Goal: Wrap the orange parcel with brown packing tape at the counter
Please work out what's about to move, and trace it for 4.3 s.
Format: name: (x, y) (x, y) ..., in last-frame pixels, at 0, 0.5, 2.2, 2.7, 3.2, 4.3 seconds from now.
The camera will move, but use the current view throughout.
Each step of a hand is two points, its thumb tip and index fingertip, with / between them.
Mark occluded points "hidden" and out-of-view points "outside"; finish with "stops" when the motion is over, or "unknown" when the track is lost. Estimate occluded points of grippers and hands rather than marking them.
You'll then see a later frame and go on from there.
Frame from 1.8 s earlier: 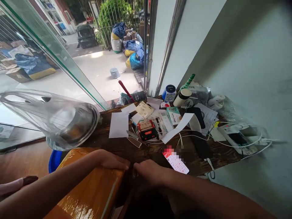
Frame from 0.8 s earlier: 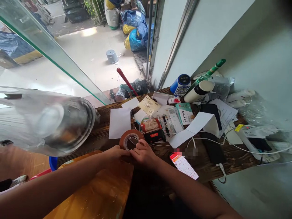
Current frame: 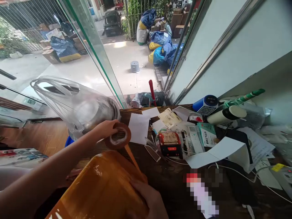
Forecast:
brown packing tape roll: (118, 136) (97, 152) outside outside outside outside
left hand: (118, 132)/(120, 128) (98, 145)/(110, 142) (37, 218)/(58, 204) outside outside outside
right hand: (130, 214)/(130, 181) (135, 207)/(131, 184) (82, 190)/(101, 176) (81, 189)/(103, 174) outside/(66, 212) outside

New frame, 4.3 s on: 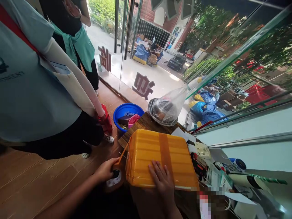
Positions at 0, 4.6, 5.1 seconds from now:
brown packing tape roll: (114, 176) (158, 195) (165, 202)
right hand: (149, 180)/(148, 166) (159, 217)/(156, 205) (168, 215)/(164, 202)

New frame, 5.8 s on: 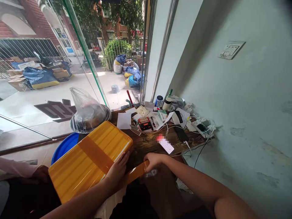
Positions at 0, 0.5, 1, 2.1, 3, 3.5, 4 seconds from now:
brown packing tape roll: (150, 168) (142, 138) (131, 130) (139, 134) (131, 126) (105, 136) (106, 136)
left hand: (125, 168)/(129, 160) (133, 144)/(134, 140) (119, 121)/(116, 120) (135, 133)/(136, 135) (130, 122)/(135, 121) (108, 132)/(112, 132) (103, 133)/(109, 129)
right hand: (148, 172)/(146, 167) (140, 149)/(141, 142) (131, 134)/(134, 135) (139, 137)/(136, 138) (120, 133)/(120, 126) (122, 129)/(123, 125) (114, 131)/(115, 132)

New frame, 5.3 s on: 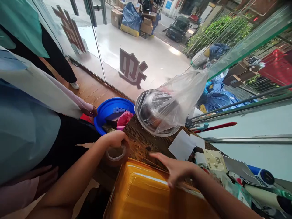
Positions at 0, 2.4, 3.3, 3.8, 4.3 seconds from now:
brown packing tape roll: (116, 152) outside outside outside outside
left hand: (117, 144)/(129, 145) outside outside unknown
right hand: (164, 195)/(150, 157) outside outside outside outside

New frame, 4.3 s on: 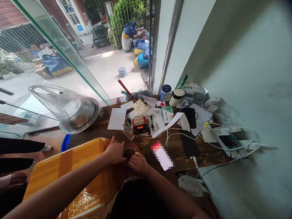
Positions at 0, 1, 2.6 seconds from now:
brown packing tape roll: (129, 155) (119, 138) (123, 125)
left hand: (124, 158)/(123, 145) (120, 130)/(129, 131) (118, 121)/(127, 117)
right hand: (123, 171)/(127, 166) (123, 163)/(123, 158) (139, 164)/(139, 171)

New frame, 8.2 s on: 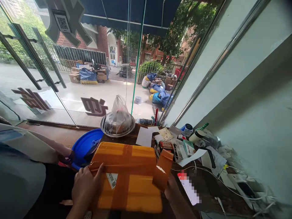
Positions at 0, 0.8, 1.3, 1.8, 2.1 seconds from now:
brown packing tape roll: (163, 170) outside outside (121, 183) outside
left hand: (103, 163)/(93, 170) outside/(144, 217) (94, 190)/(101, 196) (104, 162)/(106, 162) outside
right hand: (160, 167)/(157, 161) outside outside (122, 171)/(125, 168) outside

